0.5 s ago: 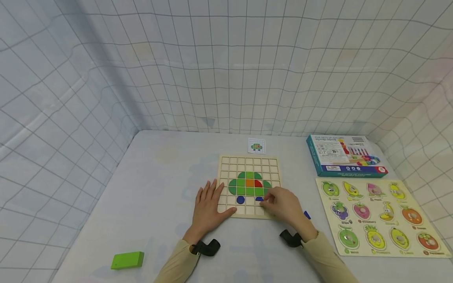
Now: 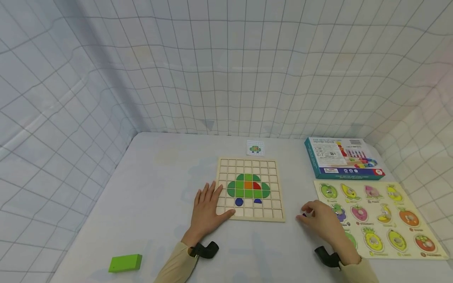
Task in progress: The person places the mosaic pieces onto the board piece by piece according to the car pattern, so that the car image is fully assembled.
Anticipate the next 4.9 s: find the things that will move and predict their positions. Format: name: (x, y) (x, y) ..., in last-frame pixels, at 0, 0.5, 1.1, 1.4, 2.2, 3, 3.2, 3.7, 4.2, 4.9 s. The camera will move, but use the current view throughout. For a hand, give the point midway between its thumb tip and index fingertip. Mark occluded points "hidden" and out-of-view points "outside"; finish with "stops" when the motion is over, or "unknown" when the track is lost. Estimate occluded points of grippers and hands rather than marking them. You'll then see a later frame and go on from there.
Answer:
blue semicircle mosaic piece: (305, 215) (304, 217) (303, 216) (302, 216) (302, 218) (294, 220) (283, 214) (260, 204) stops
right hand: (291, 214) (296, 221) (294, 215) (294, 219) (293, 220) (286, 221) (275, 215) (253, 207) (251, 206) (250, 205)

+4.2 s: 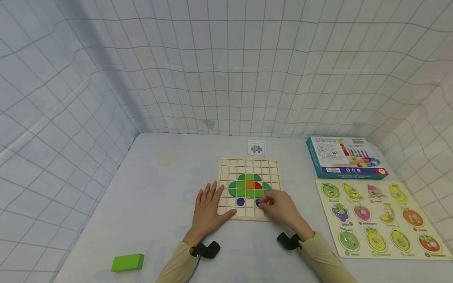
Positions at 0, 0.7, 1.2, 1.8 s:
right hand: (252, 206) (251, 205) (253, 205) (264, 202)

